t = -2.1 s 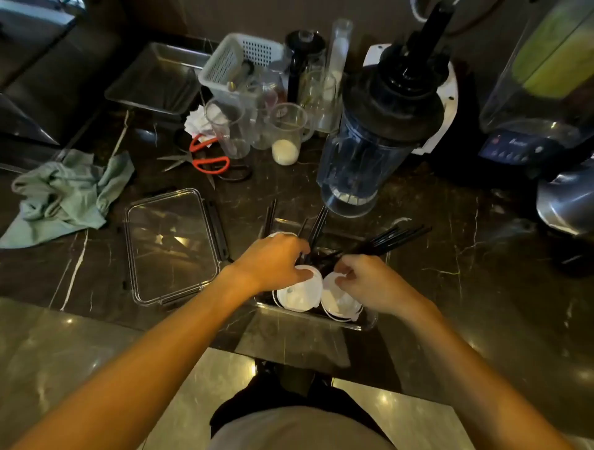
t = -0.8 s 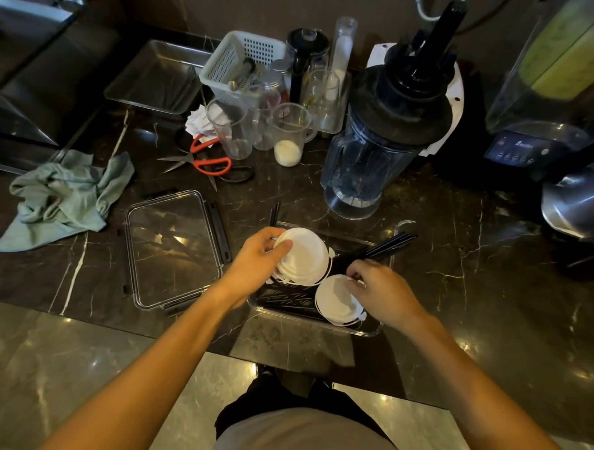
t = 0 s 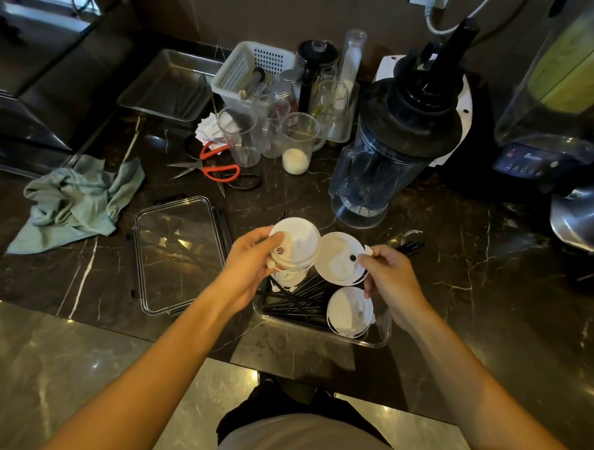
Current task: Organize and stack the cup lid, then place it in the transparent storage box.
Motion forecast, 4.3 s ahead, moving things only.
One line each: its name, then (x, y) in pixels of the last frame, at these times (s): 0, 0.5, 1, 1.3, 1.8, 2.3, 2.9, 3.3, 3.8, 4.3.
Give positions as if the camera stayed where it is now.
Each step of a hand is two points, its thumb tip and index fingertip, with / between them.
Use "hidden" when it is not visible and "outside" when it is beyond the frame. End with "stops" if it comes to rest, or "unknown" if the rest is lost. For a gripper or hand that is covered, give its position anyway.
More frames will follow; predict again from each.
white plastic cup lid: (294, 243) (300, 258) (310, 251) (314, 250) (315, 253) (311, 264) (264, 229) (181, 240) (195, 265) (187, 263)
white plastic cup lid: (341, 258) (348, 233) (342, 247) (324, 249) (324, 248) (315, 260) (265, 226) (181, 238) (195, 263) (187, 262)
left hand: (281, 237)/(287, 231) (296, 242)/(299, 247) (305, 234)/(313, 237) (313, 231)/(323, 234) (306, 228)/(324, 234) (309, 237)/(318, 241) (250, 233)/(248, 226) (162, 242)/(163, 237) (181, 263)/(169, 260) (292, 246)/(285, 234)
right hand: (359, 257)/(356, 256) (368, 236)/(369, 226) (368, 233)/(368, 215) (316, 259)/(326, 228) (318, 270)/(329, 237) (316, 264)/(325, 240) (278, 227)/(283, 222) (193, 231)/(197, 231) (205, 256)/(213, 252) (304, 235)/(308, 233)

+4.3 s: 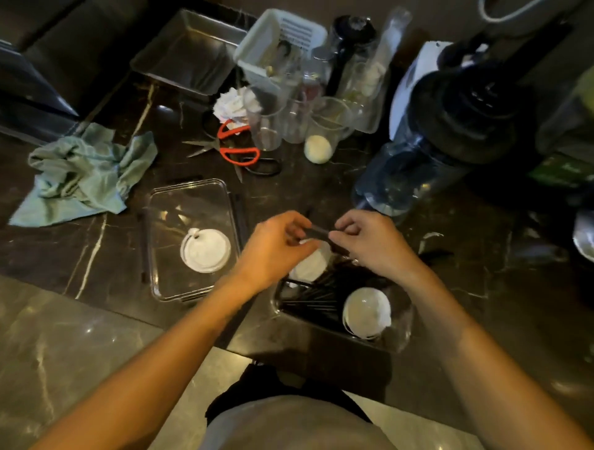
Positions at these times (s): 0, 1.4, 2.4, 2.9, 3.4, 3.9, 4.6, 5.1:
white plastic cup lid: (367, 312) (286, 262) (258, 245) (245, 237) (257, 267) stops
white plastic cup lid: (311, 262) (320, 263) (328, 236) (286, 210) (245, 219) (240, 212) (251, 214) (226, 221)
left hand: (317, 244)/(310, 231) (268, 252)/(278, 239) (241, 230)/(246, 220) (226, 230)/(225, 222) (250, 252)/(244, 228) (248, 213)/(244, 206) (248, 208)/(265, 215) (233, 217)/(248, 217)
right hand: (329, 233)/(334, 232) (327, 259)/(324, 244) (347, 228)/(353, 229) (313, 209)/(310, 209) (283, 219)/(283, 229) (280, 188)/(273, 216) (285, 210)/(284, 210) (267, 221)/(275, 219)

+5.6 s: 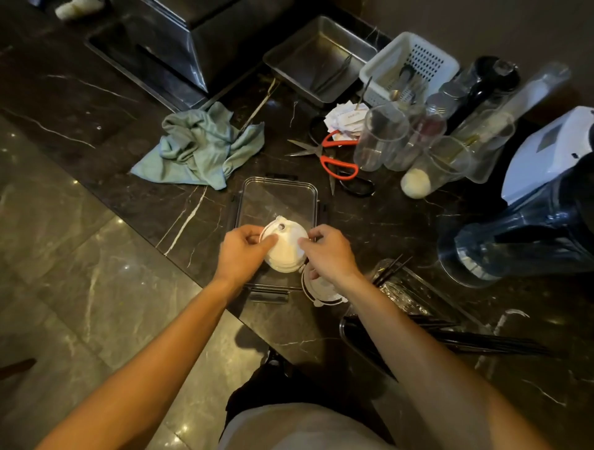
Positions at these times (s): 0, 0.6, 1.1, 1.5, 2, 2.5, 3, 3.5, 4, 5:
white plastic cup lid: (324, 285) (324, 285) (324, 285) (320, 283) (320, 248) (308, 241) (297, 244) (303, 244) (303, 249) (299, 257)
white plastic cup lid: (284, 245) (273, 232) (281, 234) stops
left hand: (274, 236)/(271, 234) (275, 239)/(273, 245) (280, 243)/(261, 245) (297, 290)/(301, 273) (301, 266)/(302, 256) (286, 240)/(297, 237) (270, 227)/(293, 229) (282, 239)/(291, 236) (284, 240)/(294, 236) (286, 245)/(295, 241)
right hand: (303, 238)/(305, 238) (304, 233)/(305, 240) (321, 245)/(321, 243) (338, 266)/(332, 264) (331, 221)/(323, 236) (323, 235)/(318, 233) (315, 241)/(316, 237) (321, 238)/(321, 237) (317, 242)/(320, 240) (313, 244)/(314, 241)

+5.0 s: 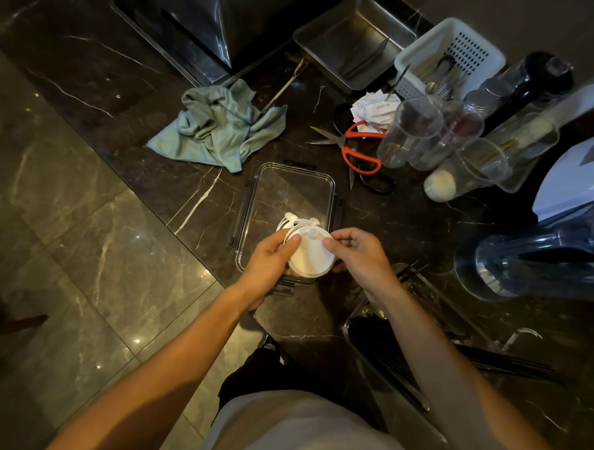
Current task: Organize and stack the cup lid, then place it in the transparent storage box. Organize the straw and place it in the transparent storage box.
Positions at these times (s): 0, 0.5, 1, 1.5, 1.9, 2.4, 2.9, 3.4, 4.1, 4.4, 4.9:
white plastic cup lid: (310, 251) (298, 238) (298, 241) (306, 244) stops
bundle of black straws: (394, 345) (394, 345) (394, 345) (394, 345) (394, 345) (394, 345) (435, 353) (437, 354) (436, 379) (425, 375) (420, 372)
left hand: (298, 238)/(307, 234) (284, 229)/(283, 231) (289, 234)/(276, 229) (323, 228)/(311, 208) (408, 279)/(400, 258) (404, 303)/(413, 271) (407, 354)/(446, 294) (395, 380)/(419, 320) (388, 366)/(398, 352) (384, 358)/(393, 346) (390, 360)/(401, 343)
right hand: (325, 240)/(327, 237) (316, 223)/(314, 218) (317, 230)/(317, 225) (367, 224)/(365, 222) (460, 283)/(457, 282) (442, 370)/(435, 368) (444, 348)/(444, 340) (435, 363)/(428, 347) (480, 388)/(478, 361) (427, 400)/(445, 366) (441, 387)/(434, 384)

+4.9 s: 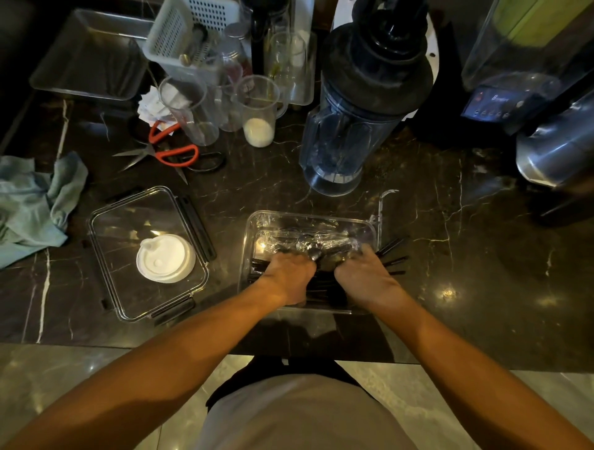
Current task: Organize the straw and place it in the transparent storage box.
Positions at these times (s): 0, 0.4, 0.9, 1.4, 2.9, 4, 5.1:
bundle of black straws: (325, 281) (329, 271) (328, 255) (331, 257) (327, 251) (291, 222) (225, 211)
left hand: (306, 290)/(307, 271) (313, 280)/(313, 268) (308, 271)/(313, 257) (315, 276)/(323, 260) (327, 272)/(333, 249) (311, 202)/(309, 194) (218, 172)/(222, 174)
right hand: (346, 279)/(342, 281) (348, 278)/(331, 261) (356, 225)/(357, 225) (397, 211)/(372, 218) (359, 210)/(344, 206) (339, 175)/(321, 179) (312, 236)/(313, 241)

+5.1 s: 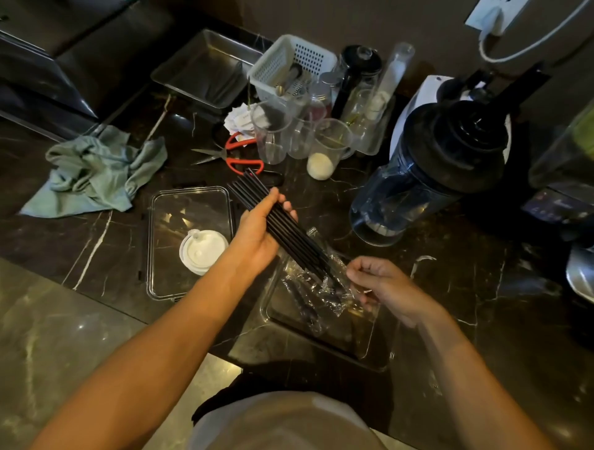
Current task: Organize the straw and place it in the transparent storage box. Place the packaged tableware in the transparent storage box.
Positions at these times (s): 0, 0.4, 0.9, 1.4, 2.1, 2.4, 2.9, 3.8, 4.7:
bundle of black straws: (279, 228) (256, 221) (185, 236) (183, 284) (191, 260) (198, 263) (205, 263) (206, 265) (201, 263)
plastic-wrapped tableware: (323, 283) (326, 292) (340, 277) (340, 277) (340, 277) (340, 277) (340, 277) (340, 277) (326, 299)
left hand: (282, 193)/(284, 195) (257, 191)/(257, 192) (193, 212)/(195, 217) (114, 253)/(129, 248) (185, 276)/(184, 252) (191, 277)/(192, 250) (198, 284)/(196, 242) (200, 283)/(200, 243) (310, 307)/(334, 271)
right hand: (346, 276)/(346, 281) (351, 285)/(353, 284) (207, 273)/(209, 251) (212, 295)/(207, 280) (224, 263)/(221, 248) (215, 274)/(216, 249) (213, 253)/(224, 231) (248, 209)/(243, 220) (337, 313)/(355, 285)

